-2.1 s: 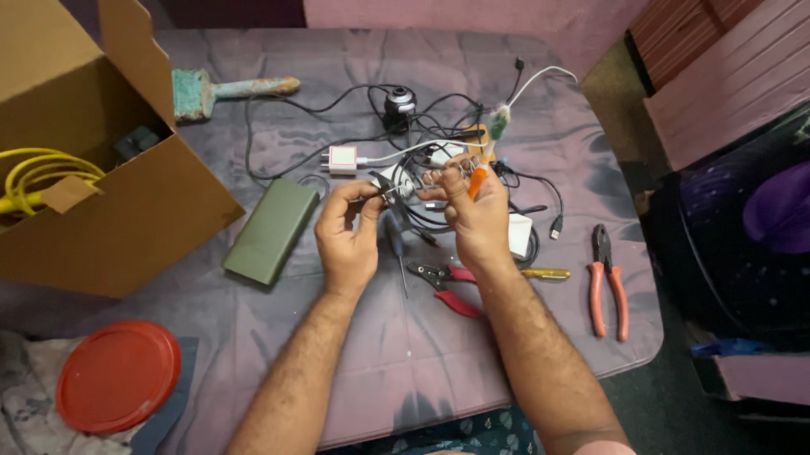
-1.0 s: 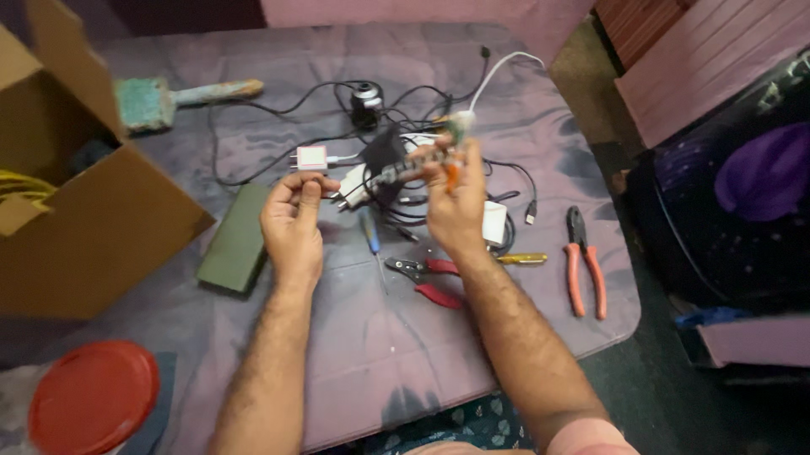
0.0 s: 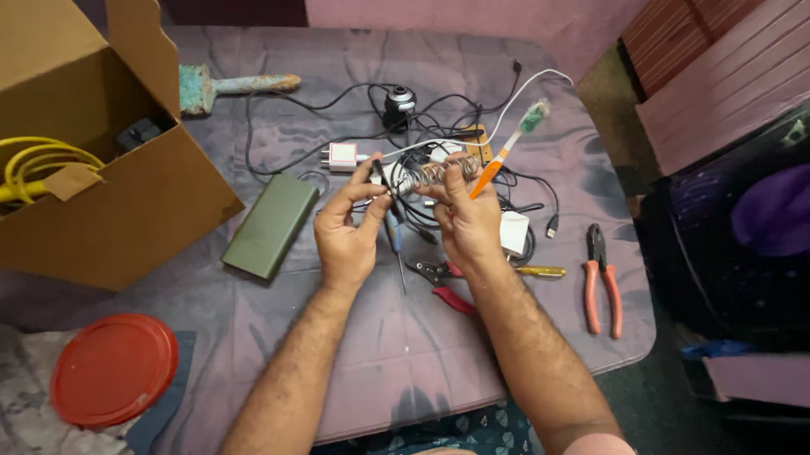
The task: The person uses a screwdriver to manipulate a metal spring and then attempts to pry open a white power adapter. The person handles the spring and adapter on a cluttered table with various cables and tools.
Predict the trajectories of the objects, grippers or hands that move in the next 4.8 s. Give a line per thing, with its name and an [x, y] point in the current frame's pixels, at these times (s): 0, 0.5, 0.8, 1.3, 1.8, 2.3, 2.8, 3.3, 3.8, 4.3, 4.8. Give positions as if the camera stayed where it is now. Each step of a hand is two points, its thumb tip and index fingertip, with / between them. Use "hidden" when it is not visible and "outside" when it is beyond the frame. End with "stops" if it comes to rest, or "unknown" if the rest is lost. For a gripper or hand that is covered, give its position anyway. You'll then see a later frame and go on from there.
metal coil spring: [440, 172] [433, 172] [424, 173] [409, 175] [408, 182] [412, 177] [411, 178] [412, 178] [425, 182] [427, 186] [423, 194]
black rectangular stand base: [390, 192] [376, 195] [366, 194] [359, 194] [362, 197] [371, 196] [370, 208] [366, 198] [375, 212] [393, 225] [391, 228]
orange and white toothbrush: [506, 150] [488, 153] [460, 159] [441, 170] [427, 180] [441, 178] [440, 182] [440, 179] [474, 167] [458, 167] [458, 181]
left hand: [390, 200]/[384, 188] [369, 185]/[370, 175] [362, 178]/[364, 173] [362, 177]/[363, 168] [358, 174]/[364, 172] [365, 184]/[363, 170] [360, 174]/[369, 171] [362, 183]/[361, 172] [363, 179]/[366, 176] [379, 192]/[386, 190] [376, 187]/[388, 181]
right hand: [457, 168]/[451, 163] [444, 174]/[444, 156] [432, 180]/[436, 163] [427, 185]/[431, 169] [413, 191]/[411, 179] [420, 188]/[420, 172] [416, 192]/[415, 173] [418, 188]/[418, 173] [418, 191]/[433, 165] [404, 198]/[418, 176] [395, 203]/[421, 182]

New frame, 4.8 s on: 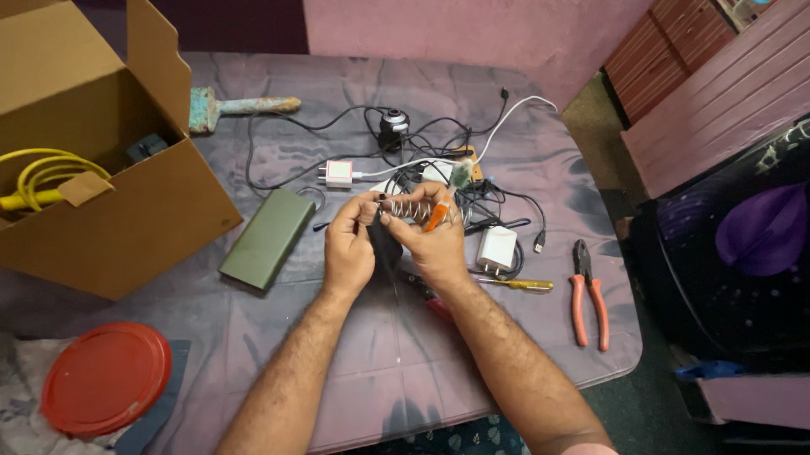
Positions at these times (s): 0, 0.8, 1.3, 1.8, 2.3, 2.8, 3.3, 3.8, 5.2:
metal coil spring: [415, 211] [421, 214] [424, 208] [427, 209] [418, 212] [420, 206] [419, 210] [413, 217] [431, 207]
orange and white toothbrush: [448, 198] [460, 204] [462, 198] [468, 196] [458, 200] [455, 195] [451, 202] [406, 214] [462, 194]
left hand: [370, 203]/[382, 199] [377, 216]/[379, 212] [382, 207]/[385, 198] [388, 210]/[386, 202] [374, 202]/[377, 200] [378, 208]/[381, 198] [368, 200]/[372, 201] [364, 194]/[364, 196] [385, 209]/[392, 204]
right hand: [388, 219]/[413, 199] [394, 222]/[417, 203] [397, 214]/[420, 198] [401, 212]/[422, 197] [391, 218]/[413, 202] [394, 212]/[416, 200] [388, 215]/[411, 202] [381, 216]/[402, 201] [404, 211]/[427, 197]

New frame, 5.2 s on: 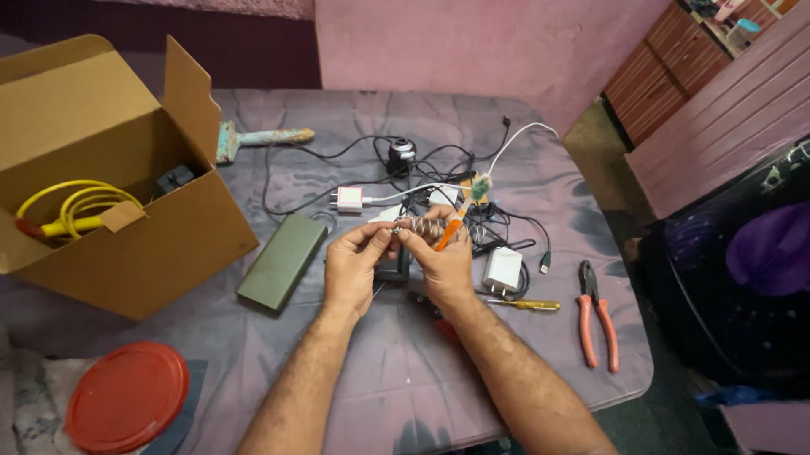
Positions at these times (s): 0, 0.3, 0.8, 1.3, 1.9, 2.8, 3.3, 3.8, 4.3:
metal coil spring: [433, 229] [431, 228] [430, 228] [430, 229] [428, 228] [436, 226] [427, 224] [431, 229] [391, 213]
orange and white toothbrush: [462, 215] [459, 215] [455, 214] [458, 213] [457, 207] [461, 205] [450, 203] [442, 197] [407, 192]
left hand: [387, 231]/[395, 227] [385, 228]/[391, 226] [386, 230]/[393, 227] [390, 235]/[393, 227] [389, 232]/[382, 221] [392, 233]/[393, 233] [391, 231]/[391, 230] [397, 227]/[389, 220] [356, 212]/[351, 209]
right hand: [406, 233]/[428, 218] [406, 233]/[426, 218] [406, 233]/[428, 219] [406, 233]/[426, 218] [403, 233]/[423, 216] [408, 230]/[426, 214] [406, 229]/[424, 215] [405, 225]/[417, 218] [426, 206]/[420, 206]

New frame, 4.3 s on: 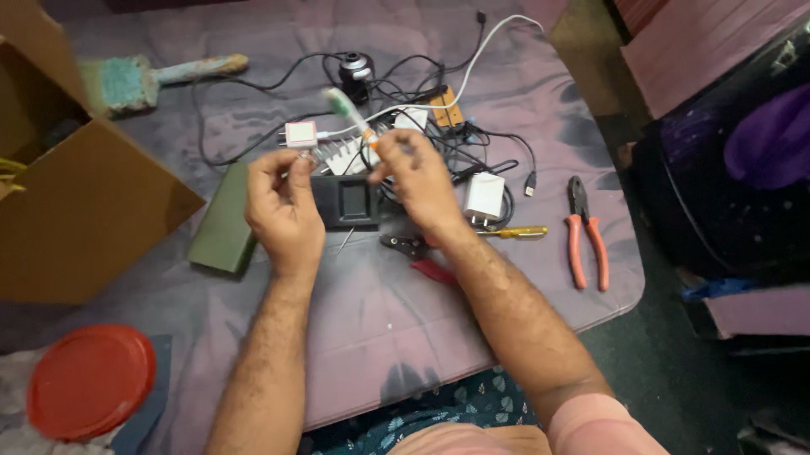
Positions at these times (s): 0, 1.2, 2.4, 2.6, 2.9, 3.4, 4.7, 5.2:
metal coil spring: [344, 157] [372, 190] [406, 209] stops
orange and white toothbrush: [363, 130] [384, 162] stops
yellow screwdriver: [513, 231] [500, 231] [422, 206] [419, 206] [420, 209] [412, 209] [419, 215] [418, 214]
left hand: [300, 161]/[294, 157] [311, 167]/[310, 162] [374, 187]/[379, 183] [372, 186]/[377, 183] [374, 186]/[378, 183] [365, 183]/[372, 179] [369, 187]/[373, 182] [370, 186]/[377, 182]
right hand: [384, 145]/[379, 145] [504, 250]/[514, 227] [441, 210]/[436, 203] [440, 211]/[433, 201] [442, 212]/[434, 206] [431, 217]/[428, 206] stops

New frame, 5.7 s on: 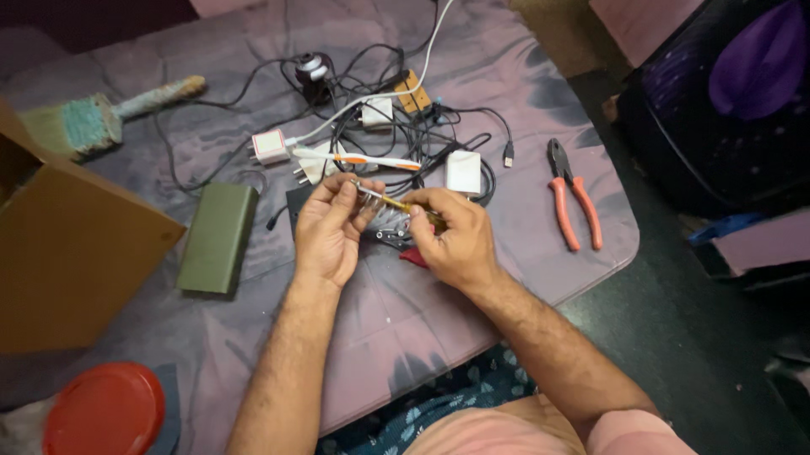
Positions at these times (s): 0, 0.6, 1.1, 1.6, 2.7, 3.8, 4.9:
metal coil spring: [382, 212] [381, 215] [378, 220] [375, 229] [373, 227] [369, 235] [370, 234]
yellow screwdriver: [401, 206] [397, 207] [393, 210] [394, 215] [392, 218] stops
right hand: [415, 209]/[409, 198] [411, 210]/[405, 199] [402, 219]/[401, 207] [397, 226]/[399, 208] [390, 227]/[400, 213] stops

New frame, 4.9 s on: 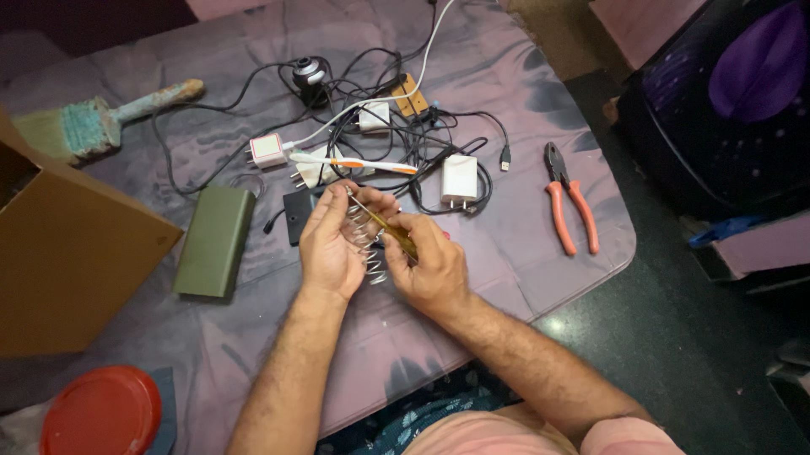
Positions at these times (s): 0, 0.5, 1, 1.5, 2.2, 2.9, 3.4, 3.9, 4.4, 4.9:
metal coil spring: [366, 239] [372, 240] [371, 238] [387, 245] [390, 219] [379, 265] [368, 273] [361, 300] outside [10, 178]
yellow screwdriver: [386, 226] [388, 226] [388, 227] [394, 226] [425, 221] [427, 232] [419, 239] [400, 260] [410, 289] [417, 288]
left hand: [335, 188]/[354, 189] [338, 191]/[358, 192] [337, 192]/[356, 192] [354, 194]/[372, 197] [353, 189]/[367, 181] [316, 273]/[325, 268] [312, 290]/[319, 279] [308, 322]/[316, 318] outside outside
right hand: [386, 237]/[395, 222] [394, 232]/[398, 225] [393, 229]/[391, 225] [396, 226]/[394, 222] [408, 242]/[417, 227] [407, 260]/[414, 225] [397, 264]/[404, 241] [388, 288]/[389, 268] [385, 293]/[389, 281] [389, 292]/[391, 282]

